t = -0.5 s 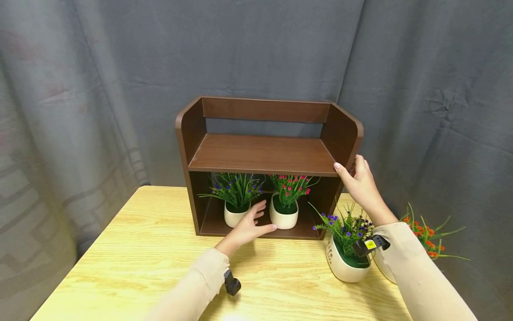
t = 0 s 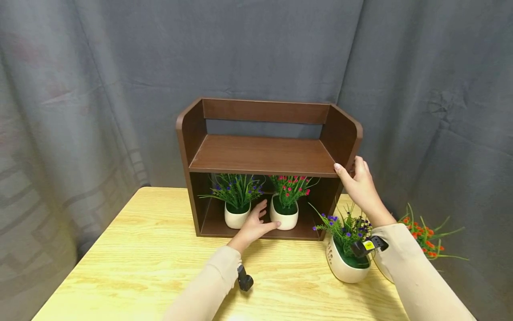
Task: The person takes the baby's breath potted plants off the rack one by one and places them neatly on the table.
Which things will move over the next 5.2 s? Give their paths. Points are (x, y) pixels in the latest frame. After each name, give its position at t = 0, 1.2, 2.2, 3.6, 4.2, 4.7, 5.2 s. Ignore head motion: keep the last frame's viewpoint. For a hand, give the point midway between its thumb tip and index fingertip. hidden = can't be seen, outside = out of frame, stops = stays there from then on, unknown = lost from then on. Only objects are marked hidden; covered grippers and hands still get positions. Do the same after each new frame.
pink-flowered plant in white pot: (285, 202) (285, 203) (284, 204) (284, 213) (286, 221) (289, 232) (290, 237)
left hand: (275, 212) (285, 206) (286, 210) (284, 220) (284, 229) (287, 239) (288, 245)

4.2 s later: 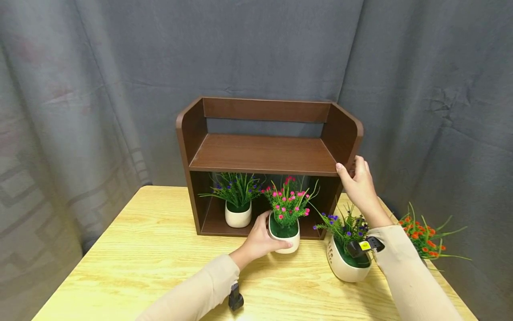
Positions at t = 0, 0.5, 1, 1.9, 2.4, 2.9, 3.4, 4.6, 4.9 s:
pink-flowered plant in white pot: (286, 220) (289, 231) (290, 236) (292, 240) stops
left hand: (284, 228) (287, 238) (288, 244) (289, 248) (285, 245) (274, 239) (256, 228) (231, 213) (231, 212)

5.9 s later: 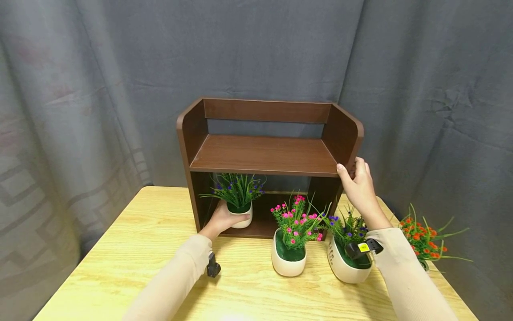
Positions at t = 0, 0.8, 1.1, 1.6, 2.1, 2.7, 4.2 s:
purple-flowered plant in white pot: (239, 202) (238, 202) (239, 202) (240, 204) (238, 207) (237, 216) (230, 237)
left hand: (246, 205) (243, 204) (245, 203) (246, 205) (247, 213) (249, 226) (241, 248)

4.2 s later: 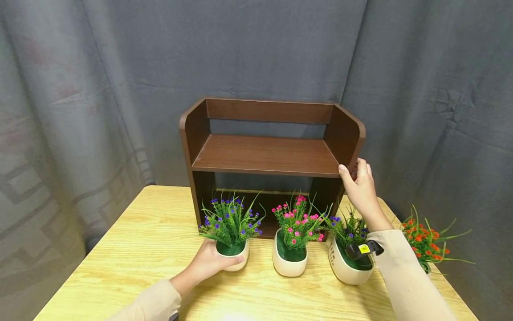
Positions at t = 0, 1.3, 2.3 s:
left hand: (242, 248) (236, 248) (213, 218)

